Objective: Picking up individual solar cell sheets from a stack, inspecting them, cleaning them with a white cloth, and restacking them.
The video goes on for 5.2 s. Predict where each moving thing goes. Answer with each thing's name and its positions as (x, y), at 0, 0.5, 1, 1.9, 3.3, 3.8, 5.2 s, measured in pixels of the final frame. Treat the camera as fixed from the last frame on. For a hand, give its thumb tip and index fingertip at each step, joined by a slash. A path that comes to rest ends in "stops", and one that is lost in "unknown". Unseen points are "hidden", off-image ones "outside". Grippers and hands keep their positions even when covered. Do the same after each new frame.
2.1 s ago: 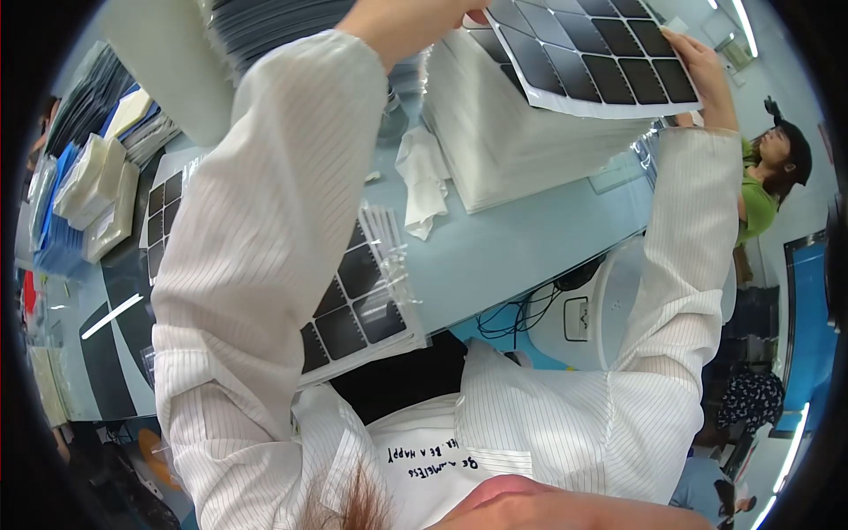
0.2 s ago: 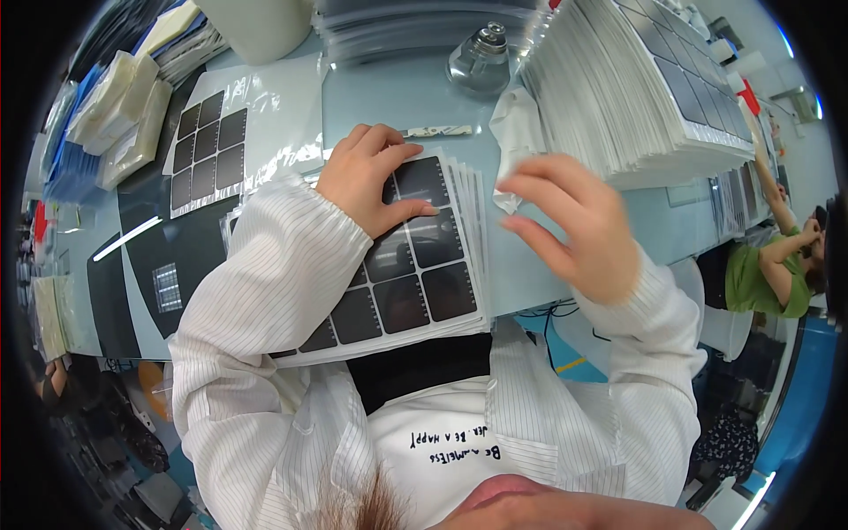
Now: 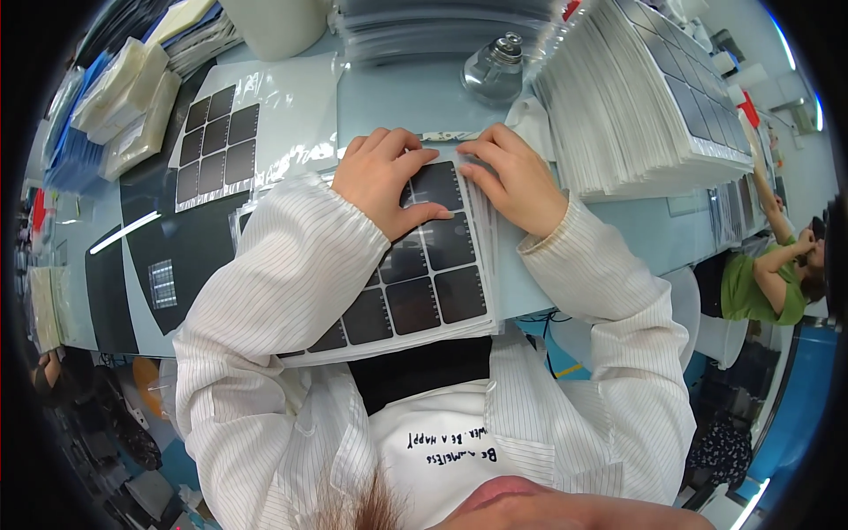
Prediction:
white sheet of dark cells: (371, 262) (371, 262) (365, 271) (367, 251) (368, 270) (372, 277) (391, 288)
clear protective film: (371, 262) (372, 266) (365, 268) (218, 412) (192, 394) hidden hidden
left hand: (438, 213)/(431, 157) (442, 203)/(444, 168) (436, 205)/(438, 195) (183, 451)/(193, 458) (236, 292)/(234, 300) (239, 313)/(233, 327) (239, 318)/(238, 330)
right hand: (473, 172)/(471, 154) (461, 173)/(460, 168) (449, 150)/(451, 160) (459, 147)/(463, 154) (478, 215)/(477, 221) (484, 246)/(502, 264) (538, 254)/(553, 273)

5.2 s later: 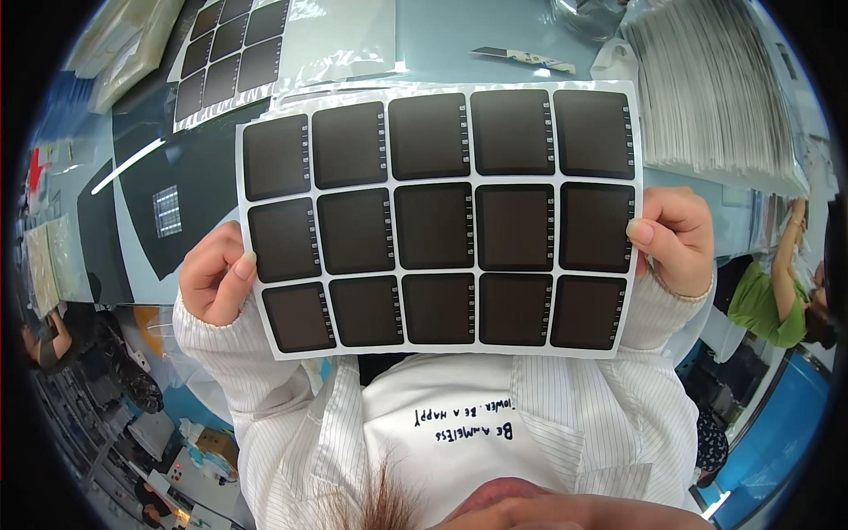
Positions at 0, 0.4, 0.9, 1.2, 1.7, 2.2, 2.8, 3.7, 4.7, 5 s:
white sheet of dark cells: (435, 225) (434, 226) (436, 230) (432, 227) (439, 206) (435, 212) (425, 220) (416, 222) stops
white cleaning cloth: (615, 64) (615, 64) (615, 64) (615, 64) (615, 64) (615, 64) (615, 64) (615, 64) (621, 99) (612, 73)
left hand: (249, 262)/(246, 276) (250, 271)/(246, 280) (251, 279)/(249, 284) (241, 262)/(243, 279) (235, 232)/(244, 254) (233, 237)/(248, 255) (232, 263)/(237, 275) (263, 259)/(256, 266) (263, 258)/(259, 265) (265, 255)/(262, 262)
right hand: (635, 225)/(640, 248) (637, 230)/(640, 249) (638, 233)/(641, 249) (636, 212)/(636, 236) (642, 179)/(642, 202) (647, 179)/(645, 205) (618, 212)/(622, 235) (620, 168)/(623, 169) (651, 57)/(648, 50) (654, 40)/(649, 51)

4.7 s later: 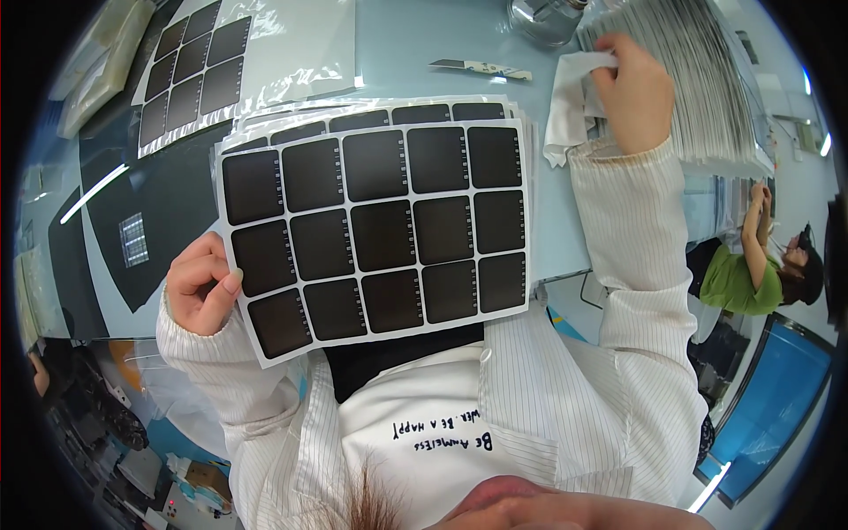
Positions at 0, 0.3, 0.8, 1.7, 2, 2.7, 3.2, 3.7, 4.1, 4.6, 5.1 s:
white sheet of dark cells: (383, 235) (382, 234) (385, 234) (388, 234) (382, 235) (379, 233) (382, 233) (392, 224) (388, 224) (410, 217) (389, 170)
white cleaning cloth: (575, 101) (566, 78) (603, 80) (504, 42) (414, 144) (377, 200) (380, 203) (566, 78) (572, 88) stops
left hand: (232, 284)/(230, 292) (234, 281)/(232, 289) (236, 282)/(234, 290) (236, 279)/(233, 289) (232, 278)/(230, 287) (232, 278)/(230, 287) (233, 275)/(231, 284) (242, 265)/(236, 280) (244, 259)/(236, 276) (258, 253)/(249, 267) (191, 266)/(192, 280)
right hand: (605, 57)/(601, 50) (607, 41)/(602, 51) (667, 39)/(637, 10) (527, 98)/(506, 72) (446, 173)/(420, 151) (419, 208)/(415, 198) (422, 208)/(420, 199) (574, 68)/(585, 44) (551, 189)/(551, 190) (555, 199)/(556, 208) (607, 183)/(605, 194)

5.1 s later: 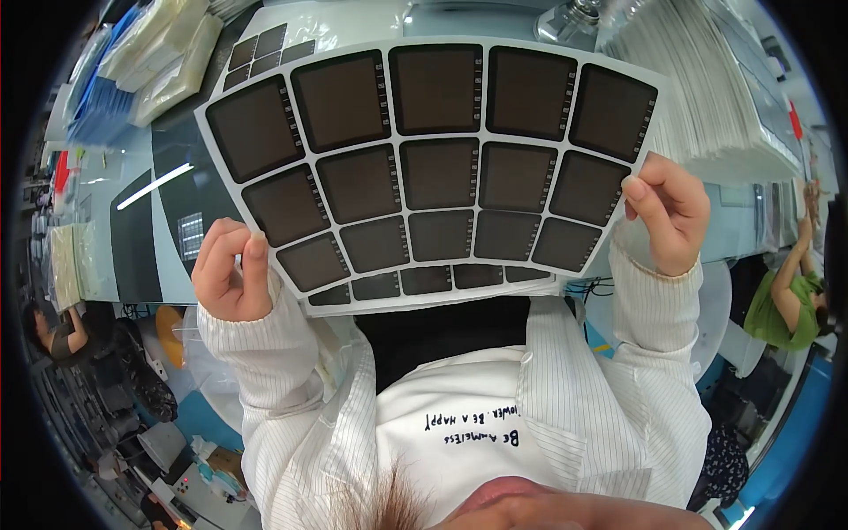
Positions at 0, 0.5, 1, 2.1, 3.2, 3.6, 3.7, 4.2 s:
white sheet of dark cells: (440, 174) (454, 127) (506, 77) (728, 66) (753, 81) stops
left hand: (262, 234)/(260, 247) (238, 225)/(237, 232) (239, 189)/(237, 198) (699, 49)/(670, 53) (526, 162)/(525, 116) (518, 133)/(522, 123) (521, 131)/(523, 127) (496, 161)/(501, 153)
right hand: (629, 185)/(630, 196) (670, 151)/(664, 152) (729, 130)/(718, 126) (795, 106)/(786, 102) (822, 189)/(823, 188) (585, 155)/(595, 147) (578, 107)/(581, 114) (528, 110)/(525, 126)

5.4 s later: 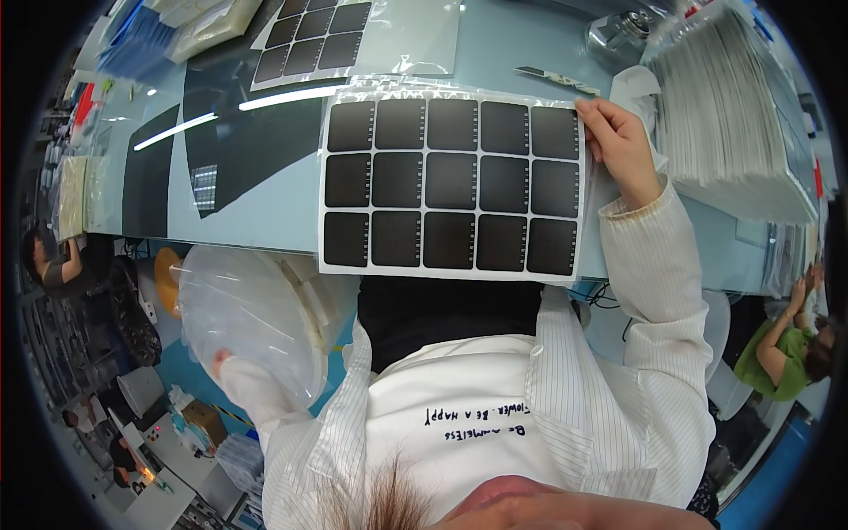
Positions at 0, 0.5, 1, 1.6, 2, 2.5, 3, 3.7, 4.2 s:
white sheet of dark cells: (450, 182) (448, 183) (443, 199) (440, 218) (453, 206) (469, 189) (459, 183) (464, 136) (521, 81)
clear protective film: (245, 318) (224, 286) hidden hidden hidden hidden hidden hidden hidden
left hand: (207, 345)/(210, 352) (301, 183)/(299, 192) (305, 196)/(294, 214) (282, 202)/(276, 223) (286, 187)/(286, 210) (290, 173)/(293, 195) (288, 161)/(289, 184) (288, 155)/(289, 176) (272, 110)/(276, 124)
right hand: (582, 103)/(576, 117) (581, 163)/(581, 175) (583, 182)/(592, 204) (611, 200)/(619, 226) (628, 185)/(633, 209) (641, 165)/(641, 192) (637, 160)/(641, 187) (656, 162)/(652, 174) (726, 156)/(716, 149)

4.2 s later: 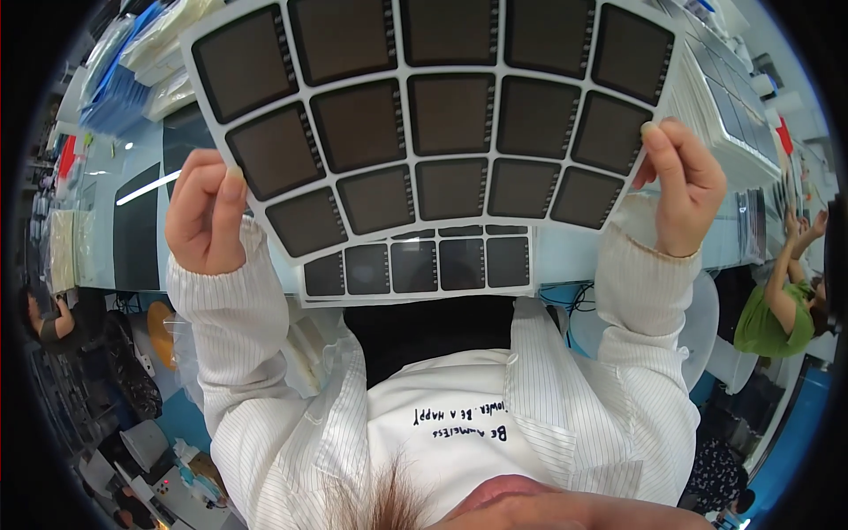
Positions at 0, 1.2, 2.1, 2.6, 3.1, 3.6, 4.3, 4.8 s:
white sheet of dark cells: (452, 114) (769, 92) (741, 85) (732, 95) (732, 95) (732, 95) (732, 95) hidden
white sheet of dark cells: (413, 219) (413, 219) (413, 219) (413, 219) (413, 219) (418, 211) (396, 205) (419, 217)
clear protective film: (413, 219) (413, 219) (413, 219) (413, 219) (413, 219) (413, 219) (420, 199) (238, 304)
left hand: (234, 177)/(240, 188) (690, 23)/(672, 37) (503, 164)/(498, 121) (500, 167)/(501, 124) (492, 156)/(498, 119) (476, 134)/(487, 131) (401, 218)/(411, 221) (167, 339)/(165, 335)
right hand: (652, 137)/(642, 133) (788, 98)/(778, 95) (775, 97)/(767, 94) (801, 118)/(795, 112) (563, 214)/(579, 178) (547, 150)/(555, 141) (516, 129)/(512, 139) (534, 129)/(528, 141)

